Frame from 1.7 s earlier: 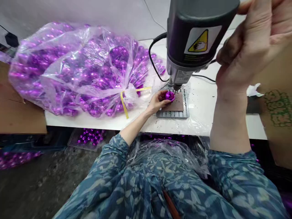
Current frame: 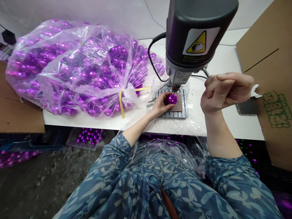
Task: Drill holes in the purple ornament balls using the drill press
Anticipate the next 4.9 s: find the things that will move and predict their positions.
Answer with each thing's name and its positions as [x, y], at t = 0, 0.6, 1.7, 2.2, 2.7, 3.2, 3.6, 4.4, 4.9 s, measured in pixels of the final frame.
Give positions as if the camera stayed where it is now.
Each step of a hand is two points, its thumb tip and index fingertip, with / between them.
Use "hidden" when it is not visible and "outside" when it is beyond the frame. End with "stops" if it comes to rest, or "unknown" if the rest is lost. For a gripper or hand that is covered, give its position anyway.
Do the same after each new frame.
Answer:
drill press feed lever: [207, 74] [214, 60] [216, 55] [214, 59] [214, 61] [214, 62] [209, 69] [207, 73] [212, 63]
purple ornament ball: hidden hidden hidden [157, 94] [170, 97] [173, 99] [173, 99] [173, 99] [171, 108]
left hand: [175, 105]/[172, 94] [175, 105]/[171, 94] [162, 72]/[162, 71] [156, 92]/[156, 90] [171, 100]/[168, 93] [175, 103]/[171, 95] [176, 103]/[172, 95] [176, 103]/[172, 95] [176, 114]/[171, 106]
right hand: [227, 86]/[218, 80] outside/[238, 9] outside/[236, 12] outside/[244, 7] outside/[238, 12] outside/[234, 20] [246, 50]/[225, 56] [228, 85]/[213, 79] outside/[236, 19]

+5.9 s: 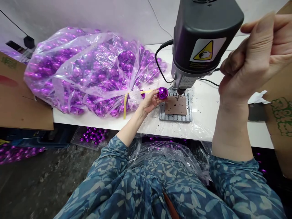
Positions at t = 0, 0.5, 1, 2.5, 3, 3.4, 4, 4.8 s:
drill press feed lever: [218, 69] [217, 71] [217, 71] [212, 79] [215, 75] [217, 70] stops
purple ornament ball: [162, 93] [168, 97] [174, 99] [177, 102] [177, 103] [172, 135] hidden hidden
purple ornament ball: hidden [153, 88] [153, 88] [153, 88] [153, 88] [153, 88] [154, 88] [170, 100]
left hand: [161, 90]/[162, 90] [166, 93]/[164, 92] [176, 101]/[172, 94] [179, 109]/[176, 98] [179, 108]/[175, 98] [172, 122]/[168, 115] [156, 91]/[156, 84] [169, 100]/[169, 94]
right hand: [283, 13]/[241, 35] [270, 19]/[242, 37] [272, 20]/[242, 38] [235, 88]/[223, 83] [254, 55]/[230, 60] [269, 20]/[240, 37] [272, 18]/[239, 38] [273, 22]/[241, 39]

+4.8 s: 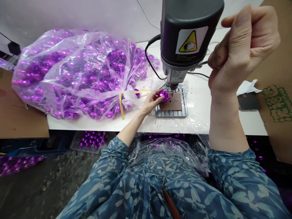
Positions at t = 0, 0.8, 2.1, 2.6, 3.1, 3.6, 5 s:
drill press feed lever: [205, 63] [206, 62] [202, 70] [202, 71] [206, 60] [206, 58] [207, 61]
purple ornament ball: [164, 96] [169, 98] [171, 99] [172, 98] [170, 118] hidden hidden
left hand: [164, 96]/[164, 90] [173, 102]/[170, 93] [175, 104]/[170, 94] [175, 104]/[170, 94] [177, 126]/[172, 115] [148, 80]/[148, 73] [172, 101]/[167, 93]
right hand: [251, 5]/[225, 27] [252, 5]/[224, 27] [225, 73]/[213, 70] [215, 86]/[204, 79] outside/[224, 18] outside/[225, 18] outside/[226, 21]

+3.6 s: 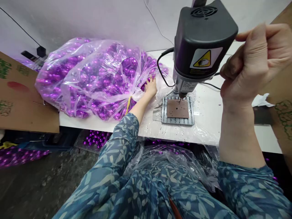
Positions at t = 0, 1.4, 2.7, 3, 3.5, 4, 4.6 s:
drill press feed lever: [218, 74] [218, 76] [212, 84] [212, 84] [215, 76] stops
purple ornament ball: hidden [176, 104] [178, 106] [178, 106] [175, 140] hidden hidden
purple ornament ball: [146, 99] [146, 99] [146, 99] [146, 99] [146, 99] [142, 93] [165, 102]
left hand: [156, 86]/[156, 80] [179, 109]/[174, 100] [181, 111]/[176, 103] [182, 111]/[176, 102] [173, 129]/[168, 121] [149, 96]/[151, 94] [162, 96]/[163, 96]
right hand: [262, 22]/[237, 41] [269, 28]/[237, 43] [236, 90]/[220, 86] [235, 90]/[219, 87] [264, 33]/[236, 46] [264, 33]/[238, 47] [261, 36]/[239, 49]

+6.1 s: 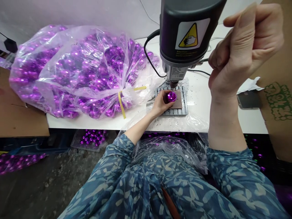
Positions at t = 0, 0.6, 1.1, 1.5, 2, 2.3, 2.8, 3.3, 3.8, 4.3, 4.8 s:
drill press feed lever: [205, 60] [203, 65] [203, 68] [203, 66] [206, 57] [206, 56] [206, 57] [205, 58] stops
purple ornament ball: [172, 97] [172, 96] [172, 96] [172, 96] [171, 140] hidden hidden hidden hidden hidden hidden
purple ornament ball: hidden hidden hidden hidden hidden hidden [151, 82] [157, 95] [158, 94] [164, 92] [170, 95]
left hand: [175, 103]/[171, 93] [176, 102]/[171, 93] [176, 103]/[170, 92] [176, 101]/[170, 92] [165, 114]/[162, 109] [139, 81]/[139, 76] [147, 79]/[148, 78] [157, 89]/[159, 88] [159, 89]/[155, 90] [165, 91]/[161, 88] [173, 101]/[169, 92]
right hand: [255, 7]/[226, 27] [237, 48]/[218, 53] [232, 73]/[217, 69] [237, 53]/[217, 55] outside/[227, 15] outside/[230, 14] outside/[229, 18] outside/[228, 20] outside/[226, 21] outside/[225, 21] [264, 0]/[225, 27]

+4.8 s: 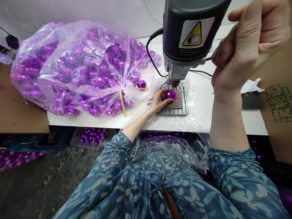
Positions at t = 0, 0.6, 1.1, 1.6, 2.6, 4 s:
drill press feed lever: [209, 59] [206, 63] [204, 66] [203, 70] [209, 56] [209, 58]
purple ornament ball: [142, 85] [142, 85] [142, 85] [142, 85] [140, 80] [170, 96]
left hand: [174, 101]/[170, 91] [175, 101]/[172, 92] [176, 101]/[172, 92] [175, 101]/[172, 92] [145, 85]/[143, 77] [173, 102]/[171, 90]
right hand: outside/[229, 26] [242, 37]/[222, 47] [237, 64]/[217, 64] [220, 83]/[210, 78] outside/[234, 9] outside/[230, 21]

